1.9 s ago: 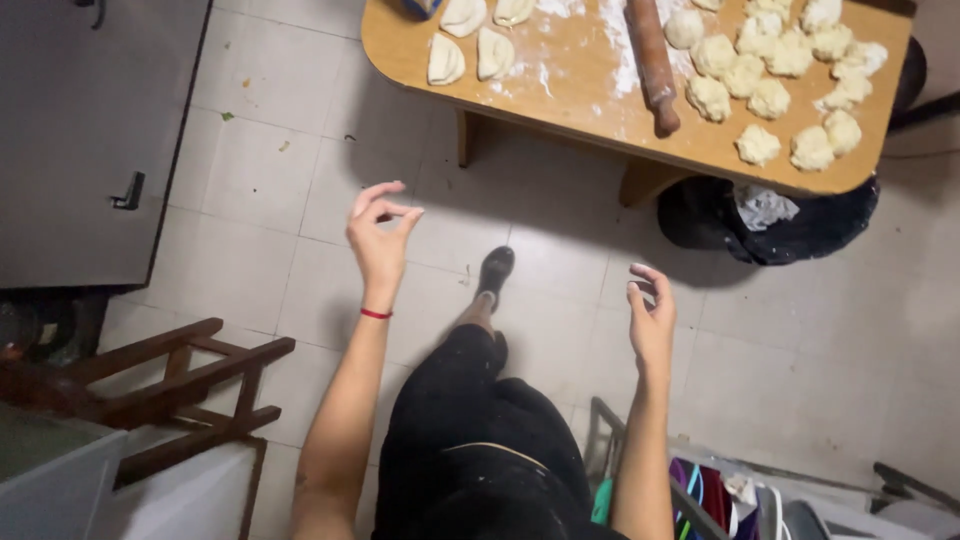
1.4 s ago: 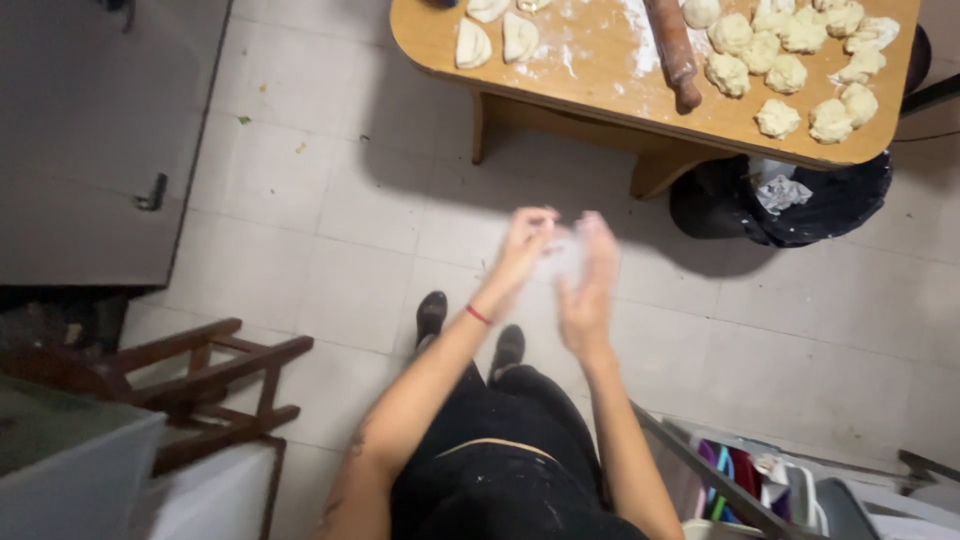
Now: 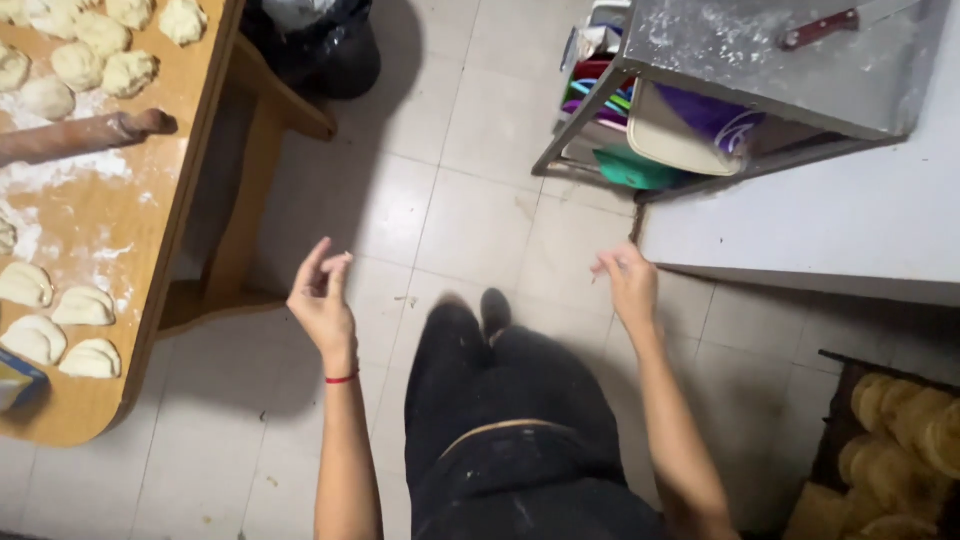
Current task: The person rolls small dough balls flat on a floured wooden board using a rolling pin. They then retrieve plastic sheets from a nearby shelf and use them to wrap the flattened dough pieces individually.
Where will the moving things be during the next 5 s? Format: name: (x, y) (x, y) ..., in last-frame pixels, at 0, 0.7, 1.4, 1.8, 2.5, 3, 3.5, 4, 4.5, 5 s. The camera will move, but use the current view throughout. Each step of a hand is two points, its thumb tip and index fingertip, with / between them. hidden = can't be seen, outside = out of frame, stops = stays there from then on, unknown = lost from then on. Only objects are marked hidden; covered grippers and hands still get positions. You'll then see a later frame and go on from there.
white bundle of plastic sheets: (597, 42) (597, 42) (590, 36) (607, 36) outside outside outside outside outside (183, 73)
left hand: (346, 260)/(326, 235) (345, 22)/outside outside (576, 3)/outside outside outside outside outside outside (119, 65)/(127, 91)
right hand: (600, 254)/(602, 261) (533, 57)/(537, 64) (598, 28)/(601, 21) (633, 24)/(637, 31) outside outside outside outside outside outside

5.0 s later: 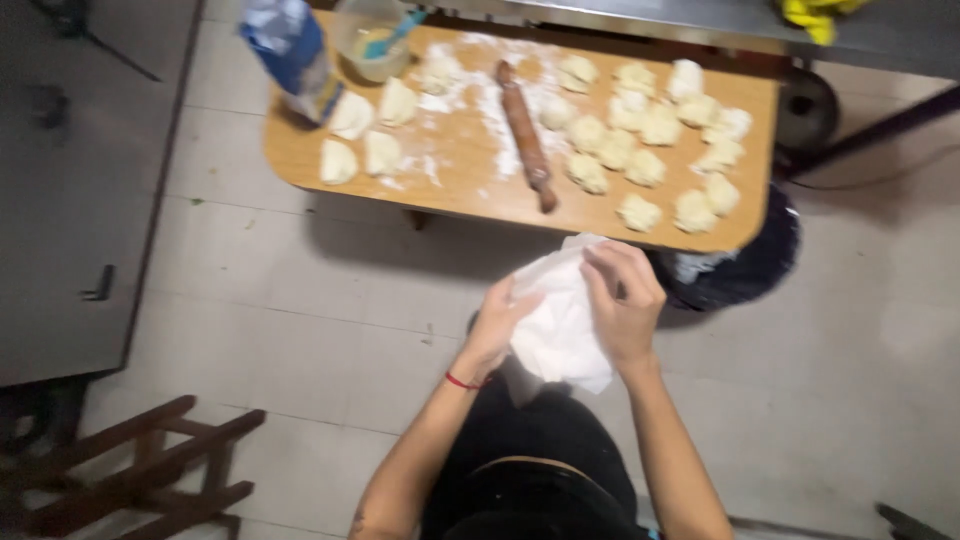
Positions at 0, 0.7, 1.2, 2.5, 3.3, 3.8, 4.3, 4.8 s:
white bundle of plastic sheets: (561, 318) (471, 191) (653, 1) outside stops
thin stack of translucent plastic sheets: hidden hidden hidden (472, 153) (555, 142) stops
translucent plastic sheet: hidden hidden hidden (429, 126) (438, 143) (447, 151) (427, 154) (430, 163)
left hand: (554, 288)/(541, 267) (443, 149)/(451, 152) outside (418, 112)/(415, 112) (411, 149)/(415, 135) (409, 183)/(412, 167) (412, 164)/(403, 149) (398, 180)/(395, 162)
right hand: (584, 261)/(589, 250) (479, 173)/(477, 172) outside (492, 99)/(494, 103) (442, 118)/(446, 96) (474, 144)/(481, 121) (395, 91)/(380, 70) (397, 115)/(398, 95)

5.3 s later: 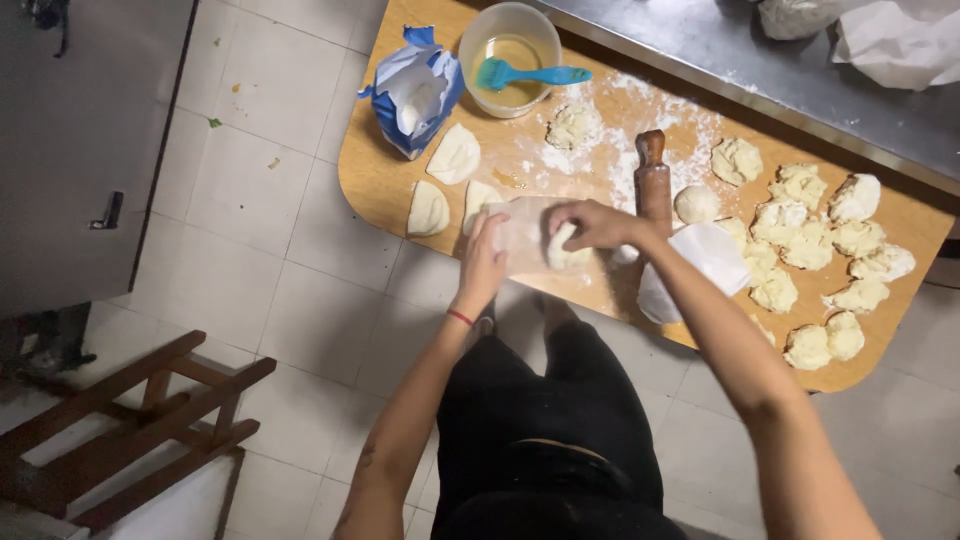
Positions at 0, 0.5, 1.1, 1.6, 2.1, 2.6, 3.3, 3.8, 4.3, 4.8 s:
thin stack of translucent plastic sheets: (696, 270) (696, 270) (696, 270) (696, 270) (688, 274) (703, 274) (581, 267) (565, 259) (531, 217) (559, 236)
translucent plastic sheet: (540, 237) (584, 239) (598, 234) (586, 231) (623, 190) (611, 185) stops
folded flat dough piece: (566, 247) (565, 234) (592, 234) (586, 228) (625, 186) (612, 184) stops
left hand: (505, 254)/(508, 214) (592, 259)/(595, 181) (598, 210)/(581, 194) (613, 210)/(576, 204) (629, 190)/(630, 160) (708, 250)/(724, 243) (586, 226)/(585, 225) (564, 243)/(560, 240) (565, 257)/(563, 256) (546, 247)/(540, 252)
right hand: (556, 256)/(546, 235) (596, 241)/(595, 242) (635, 218)/(627, 216) (601, 242)/(612, 218) (736, 274)/(763, 260) (738, 250)/(742, 245) (622, 221)/(641, 204) (576, 258)/(583, 248) (567, 270)/(575, 265) (590, 256)/(593, 256)

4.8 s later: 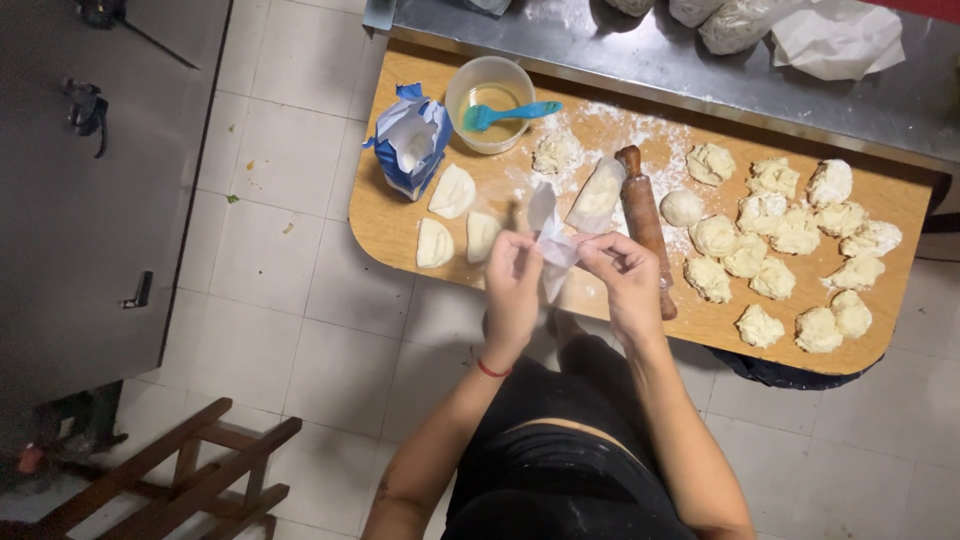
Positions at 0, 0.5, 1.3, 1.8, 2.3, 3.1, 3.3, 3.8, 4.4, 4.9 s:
thin stack of translucent plastic sheets: (550, 237) (551, 240) (566, 228) (640, 201) (660, 191) (673, 175) (658, 173) stops
translucent plastic sheet: hidden hidden hidden hidden hidden hidden hidden (549, 261) (539, 295) (523, 251)
translucent plastic sheet: hidden hidden hidden (701, 218) (914, 296) (764, 231) (776, 222) (690, 250) (700, 240) (700, 240)
folded flat dough piece: (482, 235) (482, 235) (482, 235) (482, 235) (482, 235) (482, 235) (482, 235) (482, 235) (480, 233) (511, 207)
left hand: (538, 244)/(533, 250) (545, 250)/(560, 253) (561, 245)/(560, 240) (603, 205)/(599, 204) (629, 163)/(627, 165) (679, 195)/(688, 170) (722, 219)/(742, 210) (557, 248)/(531, 238) (514, 285)/(517, 285) (480, 246)/(483, 248)
right hand: (578, 246)/(580, 245) (582, 242)/(585, 243) (577, 243)/(576, 243) (716, 253)/(713, 238) outside (805, 205)/(819, 202) (753, 240)/(764, 231) (708, 222)/(721, 211) (478, 233)/(486, 206) (511, 211)/(511, 190)

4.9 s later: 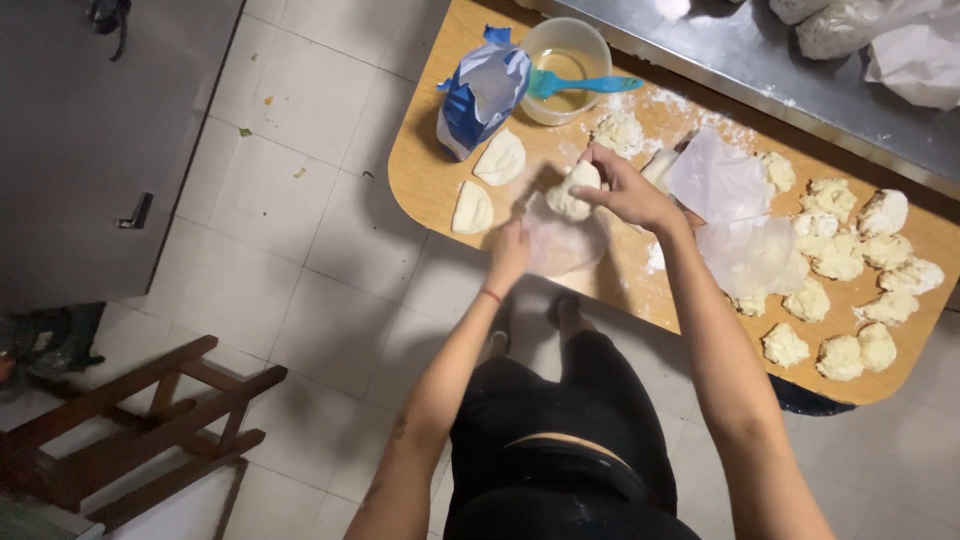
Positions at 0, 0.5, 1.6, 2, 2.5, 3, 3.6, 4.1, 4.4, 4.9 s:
translucent plastic sheet: (566, 240) (566, 239) (612, 245) (609, 234) (610, 192) (598, 185) stops
translucent plastic sheet: (749, 256) (749, 256) (749, 256) (749, 256) (754, 250) (603, 231) (523, 259) (523, 251) (518, 238) (568, 240)
folded flat dough piece: (573, 192) (573, 236) (595, 245) (617, 244) (610, 184) (599, 184) stops
folded flat dough piece: (499, 158) (499, 158) (499, 158) (499, 158) (499, 158) (499, 158) (488, 167) (507, 163) (544, 231) (558, 235)
left hand: (525, 228)/(527, 231) (547, 214)/(548, 214) (619, 238)/(598, 229) (627, 220)/(622, 224) (609, 192)/(612, 156) (581, 233)/(570, 219) (500, 240)/(500, 232) (496, 242)/(477, 230) (486, 224)/(474, 206) (537, 224)/(534, 216)
right hand: (573, 197)/(576, 174) (571, 241)/(583, 206) (643, 235)/(643, 233) (609, 252)/(636, 219) (688, 265)/(724, 250) (567, 257)/(572, 249) (497, 172)/(502, 166) (503, 167)/(512, 152) (541, 235)/(542, 209) (578, 244)/(598, 231)

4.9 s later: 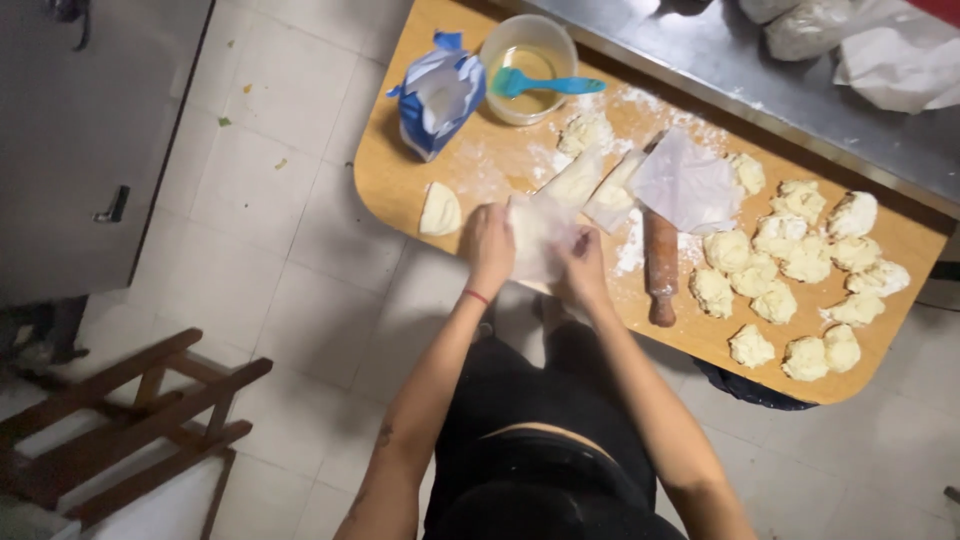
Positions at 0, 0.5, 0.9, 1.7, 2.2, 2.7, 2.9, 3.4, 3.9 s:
thin stack of translucent plastic sheets: (686, 181) (686, 181) (686, 181) (686, 181) (686, 181) (686, 181) (683, 182) (636, 235) (608, 264)
translucent plastic sheet: (540, 240) (543, 237) (536, 243) (531, 243) (539, 237) (525, 188) (533, 165) (524, 182) (524, 182)
folded flat dough piece: (530, 235) (537, 237) (522, 234) (510, 231) (541, 242) (524, 180) (533, 164) (524, 179) (524, 179)
left hand: (508, 225)/(505, 217) (533, 220)/(516, 208) (544, 223)/(524, 208) (533, 216)/(488, 209) (529, 223)/(531, 220) (525, 170)/(514, 156) (528, 179)/(523, 151) (628, 223)/(639, 218) (613, 243)/(616, 238)
right hand: (550, 244)/(570, 230) (574, 225)/(565, 222) (563, 225)/(573, 222) (553, 267)/(559, 241) (544, 260)/(560, 225) (606, 235)/(610, 217) (656, 228)/(682, 202) (674, 235)/(688, 226) (630, 253)/(658, 227)

